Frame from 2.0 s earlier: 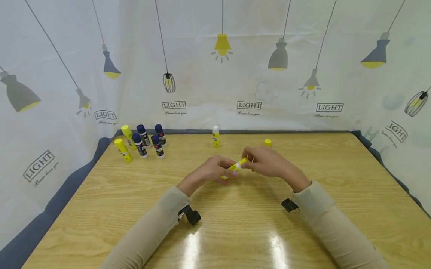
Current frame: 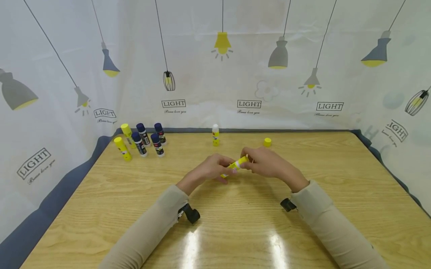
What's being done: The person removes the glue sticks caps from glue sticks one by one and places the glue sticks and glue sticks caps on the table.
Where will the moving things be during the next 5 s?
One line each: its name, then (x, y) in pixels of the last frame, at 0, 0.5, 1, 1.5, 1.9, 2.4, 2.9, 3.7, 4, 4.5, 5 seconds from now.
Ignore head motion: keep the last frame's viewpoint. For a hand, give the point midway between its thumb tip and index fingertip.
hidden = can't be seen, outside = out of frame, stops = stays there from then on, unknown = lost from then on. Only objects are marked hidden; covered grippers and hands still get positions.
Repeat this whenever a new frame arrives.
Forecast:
yellow glue stick: (232, 167) (232, 167) (231, 167) (231, 166) (232, 166) (226, 156) (232, 140) (236, 135) stops
yellow glue stick cap: (243, 160) (243, 160) (243, 160) (243, 158) (245, 156) (249, 156) (251, 155) (254, 155) (255, 154) (259, 150) (266, 137)
left hand: (238, 167) (238, 167) (237, 166) (238, 166) (237, 166) (231, 154) (235, 139) (237, 137) (234, 144) (221, 156) (187, 136)
right hand: (240, 162) (239, 162) (240, 161) (239, 159) (241, 157) (245, 157) (247, 157) (250, 156) (251, 155) (255, 150) (262, 138)

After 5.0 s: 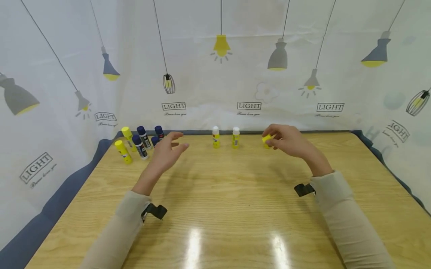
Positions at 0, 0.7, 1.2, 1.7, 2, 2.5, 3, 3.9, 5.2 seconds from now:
yellow glue stick cap: (267, 139) (280, 130) (280, 133) (281, 138) (281, 141) stops
dark blue glue stick: (159, 152) (159, 152) (159, 152) (159, 152) (159, 152) (159, 152) (160, 151) (159, 151) (170, 153)
dark blue glue stick cap: (155, 140) (155, 140) (155, 140) (155, 140) (155, 140) (155, 140) (156, 141) (156, 140) (172, 140)
left hand: (188, 139) (163, 130) (165, 132) (164, 134) (162, 135) (162, 139) (162, 142) (164, 146) (177, 146)
right hand: (262, 140) (274, 130) (275, 133) (278, 138) (278, 141) (276, 143) (275, 142) (273, 136) (252, 146)

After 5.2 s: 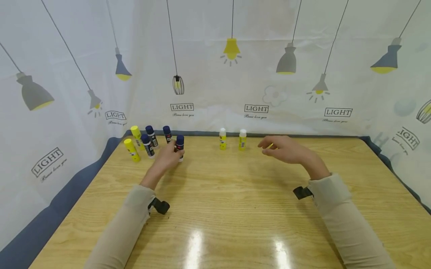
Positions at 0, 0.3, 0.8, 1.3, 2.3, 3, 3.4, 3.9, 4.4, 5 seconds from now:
dark blue glue stick: (180, 152) (188, 154) (206, 158) (231, 163) (243, 165) (242, 168) stops
dark blue glue stick cap: (180, 140) (189, 142) (208, 147) (235, 152) (256, 157) (255, 160) (254, 159) (254, 160) (252, 161) (251, 160)
left hand: (184, 146) (192, 148) (210, 154) (236, 159) (248, 167) stops
right hand: (259, 148) (256, 150) (253, 153) (248, 154) (249, 162) stops

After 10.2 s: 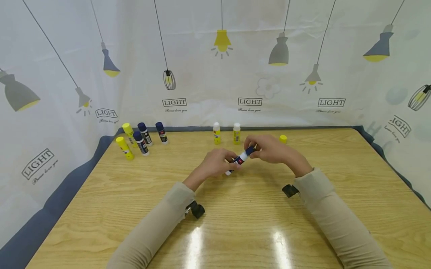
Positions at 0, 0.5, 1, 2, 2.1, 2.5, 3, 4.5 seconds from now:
dark blue glue stick: (236, 163) (236, 162) (227, 156) (217, 148) stops
dark blue glue stick cap: (251, 150) (252, 149) (254, 147) (259, 142) (260, 142) (270, 138) (277, 140) (272, 150)
left hand: (240, 162) (239, 160) (232, 156) (221, 145) stops
right hand: (247, 153) (248, 151) (250, 149) (255, 144) (256, 144) (265, 138) (272, 140) (268, 147)

